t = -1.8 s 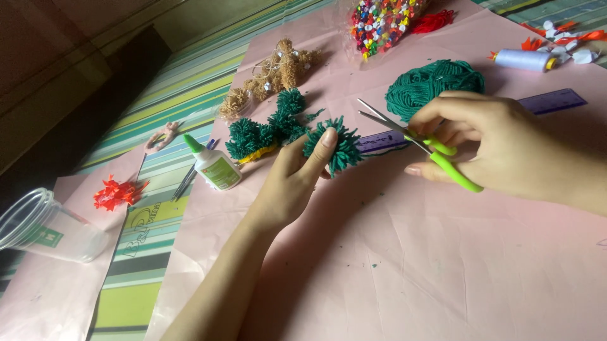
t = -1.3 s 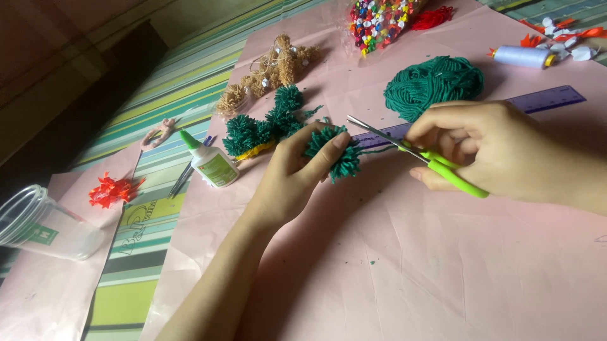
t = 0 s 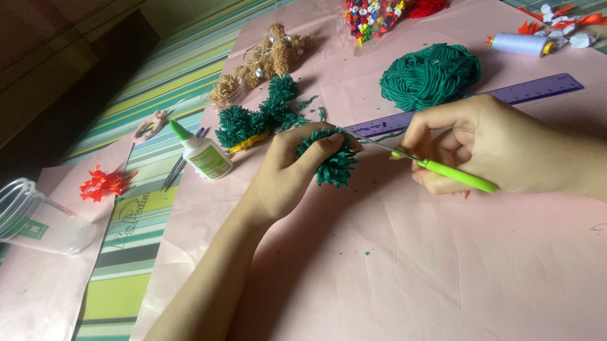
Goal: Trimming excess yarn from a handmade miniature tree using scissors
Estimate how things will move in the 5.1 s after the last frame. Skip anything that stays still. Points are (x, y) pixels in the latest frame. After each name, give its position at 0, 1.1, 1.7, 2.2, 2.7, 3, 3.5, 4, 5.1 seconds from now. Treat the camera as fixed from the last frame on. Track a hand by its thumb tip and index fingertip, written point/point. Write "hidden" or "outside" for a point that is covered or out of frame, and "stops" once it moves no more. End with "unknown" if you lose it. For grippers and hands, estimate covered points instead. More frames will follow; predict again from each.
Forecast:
right hand: (410, 187)/(410, 171) (410, 195)/(416, 174) (409, 191)/(418, 176) (409, 200)/(410, 178) (407, 194)/(420, 177) (408, 194)/(421, 175) (408, 197)/(413, 181) stops

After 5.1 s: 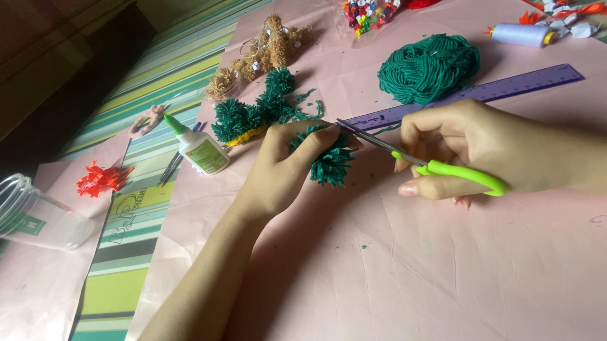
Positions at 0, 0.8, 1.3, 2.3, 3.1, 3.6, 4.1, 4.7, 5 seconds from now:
green yarn pom-pom: (325, 155) (327, 155) (326, 156) (327, 155) (317, 144) (324, 120) (325, 119) (322, 120) (319, 119)
green-handled scissors: (414, 160) (414, 160) (414, 161) (415, 162) (410, 127) (410, 125) (415, 119) (418, 123) (423, 114)
left hand: (335, 128)/(357, 146) (337, 129)/(358, 145) (336, 128)/(357, 146) (336, 126)/(359, 146) (306, 113)/(322, 110) (328, 124)/(318, 115) (323, 116)/(322, 112) (326, 120)/(312, 106) (324, 117)/(309, 106)
right hand: (404, 192)/(414, 174) (402, 194)/(424, 175) (402, 194)/(420, 175) (400, 198)/(418, 177) (406, 175)/(392, 137) (397, 181)/(421, 138) (405, 167)/(404, 142) (407, 160)/(397, 129) (421, 140)/(378, 80)

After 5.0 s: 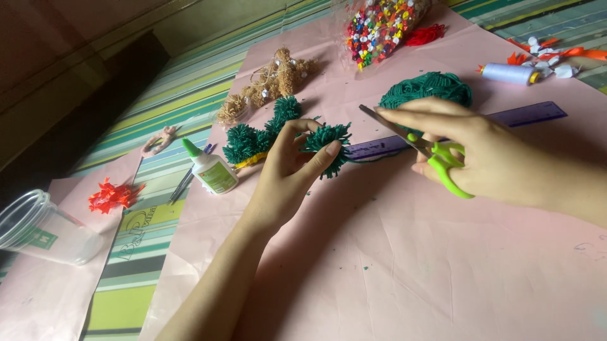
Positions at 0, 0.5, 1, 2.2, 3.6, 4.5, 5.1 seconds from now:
green yarn pom-pom: (327, 149) (331, 151) (337, 151) (343, 157) stops
green-handled scissors: (419, 147) (419, 160) (421, 172) (420, 180) (421, 183) (418, 182) (416, 184)
left hand: (332, 147)/(318, 137) (336, 146)/(328, 136) (331, 141)/(344, 135) (335, 148)/(347, 149) (334, 148)/(351, 142) stops
right hand: (418, 169)/(380, 116) (402, 201)/(379, 120) (400, 221)/(429, 180) (402, 219)/(432, 190) (399, 229)/(423, 199) (398, 223)/(433, 196) (398, 224)/(422, 196)

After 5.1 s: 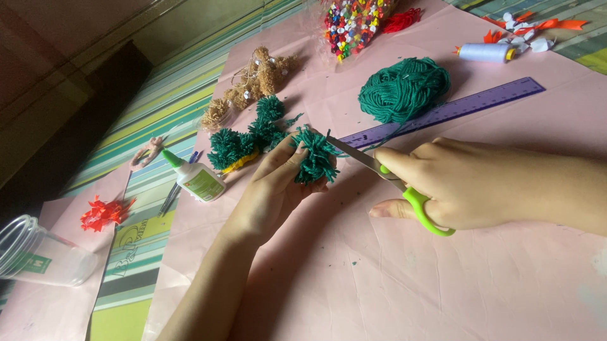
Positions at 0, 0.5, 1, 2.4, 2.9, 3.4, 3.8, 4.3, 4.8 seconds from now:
green yarn pom-pom: (314, 156) (313, 156) (313, 156) (313, 157) (313, 157) (308, 157) (305, 164) stops
green-handled scissors: (392, 177) (393, 179) (394, 179) (393, 179) (392, 179) (398, 170) (396, 183) (395, 191) (394, 194)
left hand: (304, 149)/(320, 142) (303, 149)/(320, 142) (303, 150)/(320, 143) (305, 149)/(322, 142) (304, 149)/(321, 144) (297, 151)/(316, 140) (297, 145)/(321, 150) (299, 146)/(316, 155) (298, 145)/(314, 161)
right hand: (377, 219)/(399, 188) (376, 226)/(346, 157) (378, 231)/(391, 192) (375, 229)/(406, 194) (376, 223)/(407, 190) (374, 220)/(406, 187) (377, 235)/(410, 197) (380, 245)/(418, 202) (380, 250)/(401, 209)

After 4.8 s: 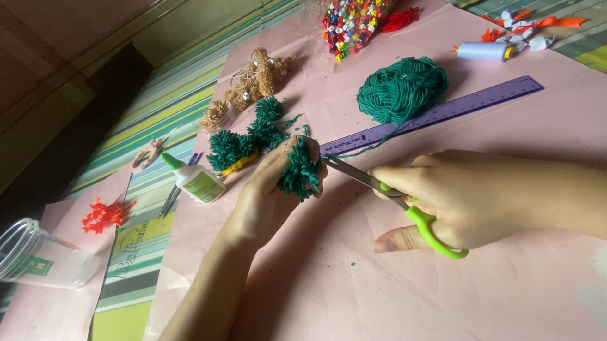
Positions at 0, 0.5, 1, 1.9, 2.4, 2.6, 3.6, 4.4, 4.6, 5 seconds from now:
left hand: (295, 147)/(311, 162) (297, 149)/(309, 163) (298, 149)/(309, 166) (298, 149)/(309, 162) (302, 151)/(308, 168) (301, 151)/(309, 167) (301, 150)/(308, 169) (303, 151)/(309, 169) (303, 150)/(308, 169) (313, 153)/(328, 162)
right hand: (379, 251)/(400, 210) (378, 244)/(417, 200) (377, 236)/(414, 201) (377, 245)/(413, 202) (375, 241)/(410, 207) (375, 239)/(411, 201) (378, 248)/(407, 206) (376, 235)/(415, 200) (375, 237)/(415, 199) (378, 240)/(400, 198)

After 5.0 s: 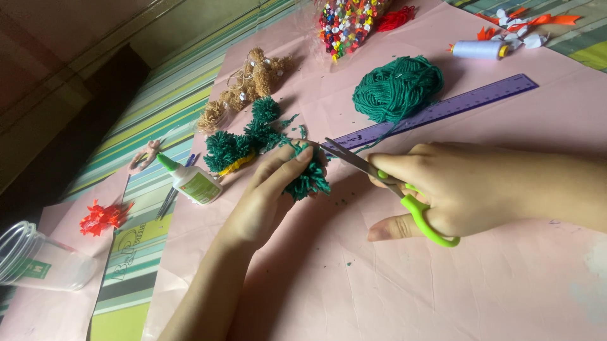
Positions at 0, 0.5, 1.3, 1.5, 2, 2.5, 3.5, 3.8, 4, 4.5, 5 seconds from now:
green yarn pom-pom: (305, 173) (306, 175) (308, 178) (308, 178) (309, 178) (311, 180) (310, 178) (311, 178) (315, 174) (320, 184) (321, 185)
left hand: (307, 153)/(322, 162) (310, 157)/(317, 171) (310, 157)/(323, 162) (309, 157)/(326, 160) (311, 157)/(323, 162) (314, 159)/(327, 167) (311, 156)/(323, 170) (312, 158)/(322, 165) (316, 157)/(329, 155) (320, 163)/(346, 180) (322, 166)/(346, 180)
right hand: (373, 240)/(395, 198) (373, 249)/(391, 204) (372, 237)/(406, 201) (370, 231)/(406, 204) (376, 253)/(328, 186) (373, 244)/(410, 204) (372, 242)/(390, 213) (370, 238)/(401, 203) (374, 242)/(401, 199) (374, 250)/(408, 206) (375, 242)/(391, 213)

